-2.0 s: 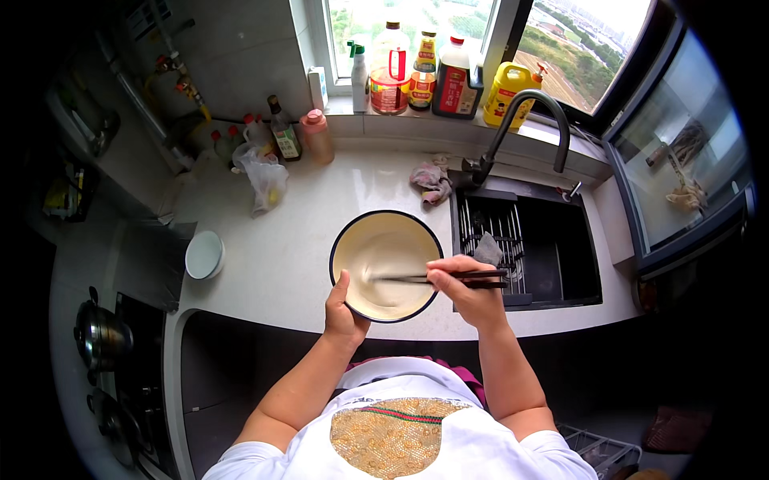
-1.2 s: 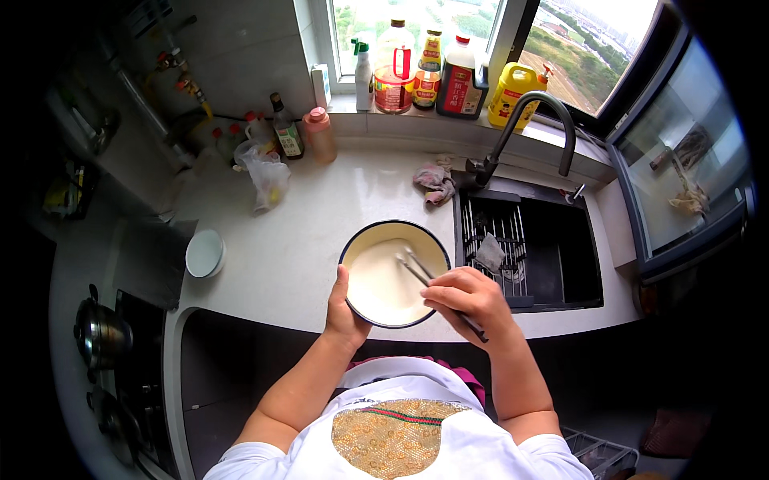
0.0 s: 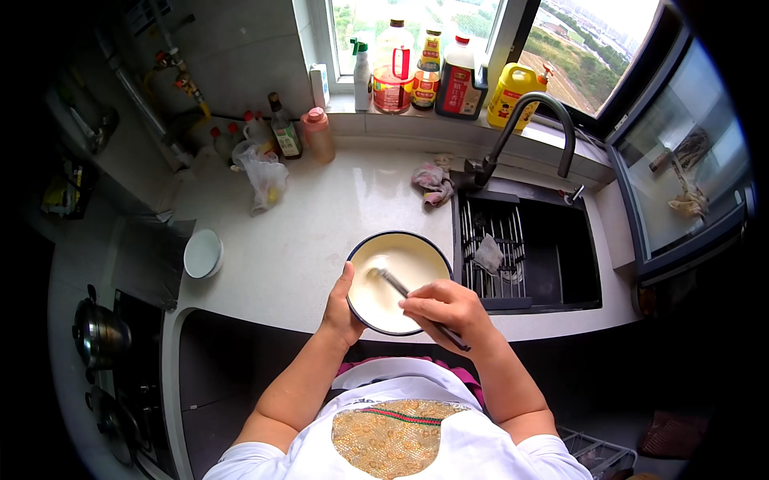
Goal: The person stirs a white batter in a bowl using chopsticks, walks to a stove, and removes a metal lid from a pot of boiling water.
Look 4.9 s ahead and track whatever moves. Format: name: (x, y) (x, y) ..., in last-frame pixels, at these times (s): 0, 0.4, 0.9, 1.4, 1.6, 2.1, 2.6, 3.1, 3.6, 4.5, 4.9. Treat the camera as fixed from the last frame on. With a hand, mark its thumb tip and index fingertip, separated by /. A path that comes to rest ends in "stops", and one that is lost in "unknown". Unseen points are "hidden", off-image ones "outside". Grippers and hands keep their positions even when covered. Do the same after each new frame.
pair of dark chopsticks: (423, 310) (424, 321) (422, 317) (435, 300) (455, 277) (468, 272) (446, 283) (442, 287) (455, 291) (471, 284) (443, 289)
right hand: (413, 311)/(406, 307) (412, 331)/(406, 321) (415, 329)/(405, 315) (423, 302)/(421, 295) (450, 276)/(453, 266) (467, 262)/(467, 258) (441, 278)/(440, 273) (441, 273)/(440, 276) (456, 275)/(454, 276) (473, 267)/(474, 276) (443, 278)/(442, 278)

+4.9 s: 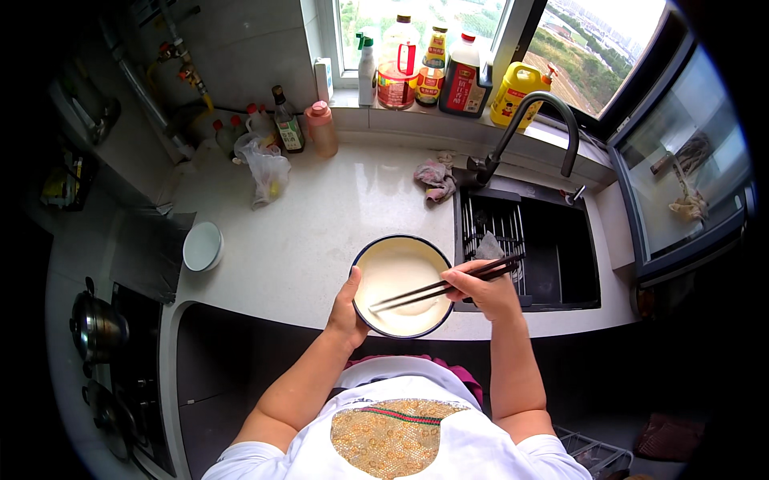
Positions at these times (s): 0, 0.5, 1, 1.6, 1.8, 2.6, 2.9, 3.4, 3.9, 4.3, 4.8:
cream enamel bowl with dark rim: (402, 286) (390, 271) (393, 269) (386, 267) (398, 272) (403, 276) (397, 274) (403, 278) (395, 274) stops
pair of dark chopsticks: (447, 284) (484, 266) (443, 291) (449, 323) (432, 296) (462, 269) (486, 262) (464, 265) (445, 282) (456, 278) (484, 257)
left hand: (355, 265)/(385, 267) (338, 257)/(368, 252) (341, 256)/(371, 252) (338, 256)/(365, 251) (347, 259)/(375, 254) (355, 261)/(380, 259) (349, 260)/(376, 258) (355, 263)/(379, 260) (348, 261)/(372, 259) unknown
right hand: (448, 273)/(446, 274) (473, 266)/(479, 260) (433, 296)/(431, 287) (435, 323)/(433, 317) (422, 299)/(421, 293) (456, 262)/(456, 255) (483, 250)/(482, 245) (464, 256)/(463, 250) (448, 269)/(446, 271) (458, 259)/(458, 265) (483, 244)/(481, 249)

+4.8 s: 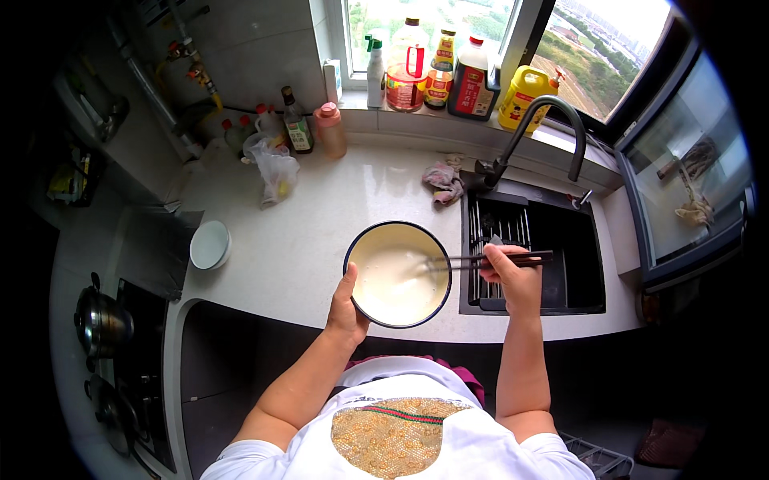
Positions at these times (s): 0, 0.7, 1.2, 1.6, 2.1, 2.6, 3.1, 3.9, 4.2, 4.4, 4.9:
pair of dark chopsticks: (490, 260) (471, 270) (442, 281) (452, 276) (443, 281) (441, 295) (466, 284) (459, 287) (466, 277) (474, 283) (490, 267)
right hand: (489, 247)/(488, 252) (467, 264)/(470, 262) (441, 278)/(441, 267) (447, 271)/(449, 263) (437, 280)/(438, 271) (440, 296)/(438, 287) (470, 268)/(466, 266) (463, 275)/(461, 273) (466, 267)/(464, 265) (480, 267)/(479, 269) (489, 251)/(487, 254)

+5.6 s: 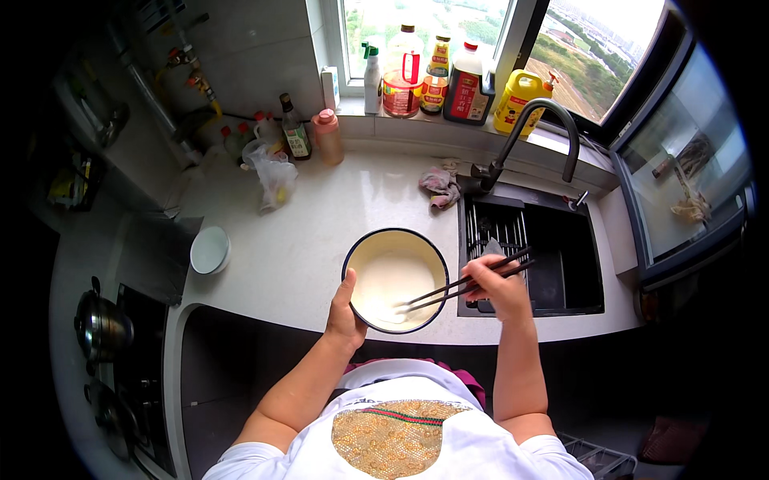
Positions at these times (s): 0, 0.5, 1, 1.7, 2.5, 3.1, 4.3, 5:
cream enamel bowl with dark rim: (395, 281) (391, 279) (394, 274) (390, 272) (388, 268) (392, 269) (358, 293) (202, 346)
pair of dark chopsticks: (467, 282) (481, 270) (428, 300) (435, 338) (441, 334) (430, 308) (409, 284) (215, 341)
left hand: (350, 268)/(373, 265) (346, 267)/(369, 263) (346, 262)/(371, 257) (345, 262)/(369, 258) (346, 261)/(367, 256) (349, 262)/(370, 258) (321, 310)/(339, 299) (190, 371)/(196, 357)
right hand: (471, 263)/(467, 270) (479, 254)/(477, 258) (415, 304)/(418, 293) (420, 343)/(414, 334) (432, 335)/(421, 324) (425, 311)/(416, 302) (394, 277)/(392, 276) (205, 350)/(199, 346)

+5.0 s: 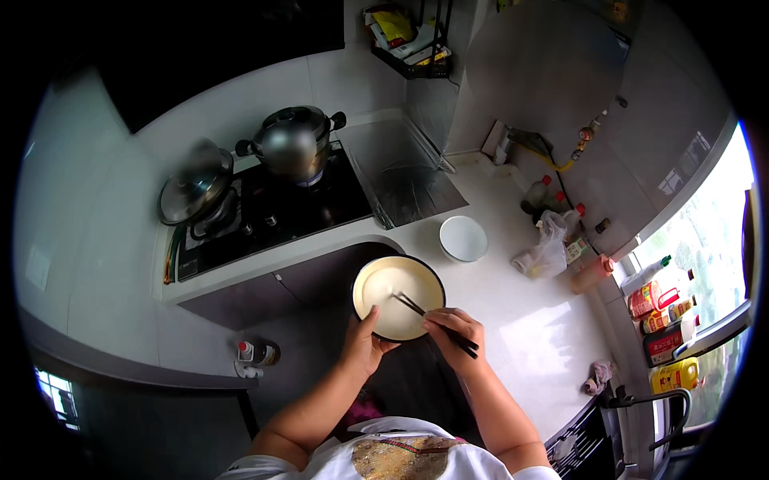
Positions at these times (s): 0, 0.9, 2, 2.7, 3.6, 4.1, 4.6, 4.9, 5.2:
cream enamel bowl with dark rim: (398, 299) (383, 230) (385, 178) (392, 173) (392, 173) (392, 173) (392, 173) (392, 173) (392, 188)
pair of dark chopsticks: (435, 324) (395, 271) (401, 237) (394, 244) stops
steel pot lid with glass center and black knob: (291, 136) (291, 136) (291, 136) (290, 135) (332, 115) (403, 131) (408, 151) (399, 153) (402, 153)
left hand: (377, 308)/(383, 298) (364, 231)/(372, 234) (344, 175)/(340, 173) (278, 122)/(279, 118) (355, 155)/(351, 145) (399, 167)/(389, 157) (385, 183)/(374, 180) (385, 189)/(375, 187) (374, 217)/(360, 220)
right hand: (429, 326)/(431, 319) (380, 255)/(381, 242) (380, 174)/(374, 160) (285, 127)/(286, 122) (351, 121)/(343, 122) (415, 145)/(409, 147) (412, 164)/(406, 164) (416, 173)/(406, 172) (418, 181)/(413, 181)

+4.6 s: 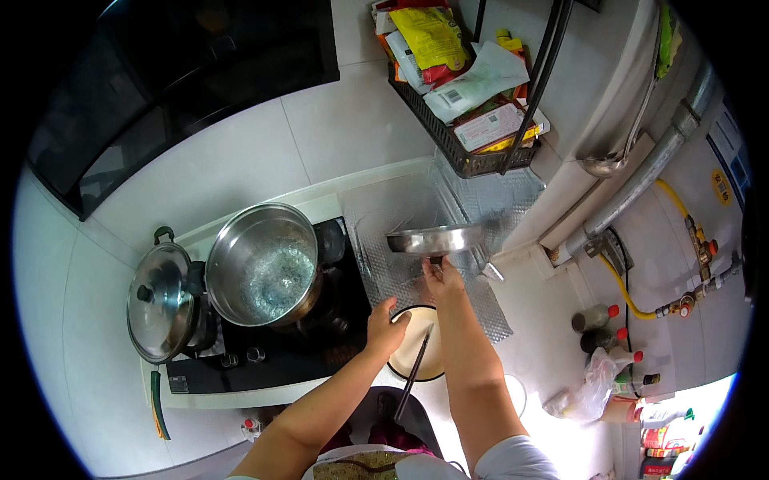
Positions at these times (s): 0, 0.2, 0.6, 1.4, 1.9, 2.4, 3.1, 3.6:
cream enamel bowl with dark rim: (418, 343) (418, 343) (417, 344) (368, 377) (162, 371) (131, 308) (149, 371) (191, 405)
pair of dark chopsticks: (413, 372) (413, 372) (413, 372) (388, 389) (279, 363) (231, 310) (234, 405) (268, 419)
steel pot lid with glass center and black knob: (441, 239) (430, 251) (434, 260) stops
left hand: (407, 313)/(393, 298) (407, 318)/(393, 307) (391, 350)/(373, 343) (369, 386)/(367, 361) (239, 359)/(246, 334) (179, 301)/(192, 289) (204, 388)/(205, 371) (236, 415)/(226, 400)
right hand: (445, 257)/(437, 255) (450, 280)/(437, 273) (455, 318)/(446, 312) (387, 400)/(370, 389) (253, 411)/(228, 396) (195, 338)/(189, 326) (215, 428)/(191, 421) (264, 354)/(273, 336)

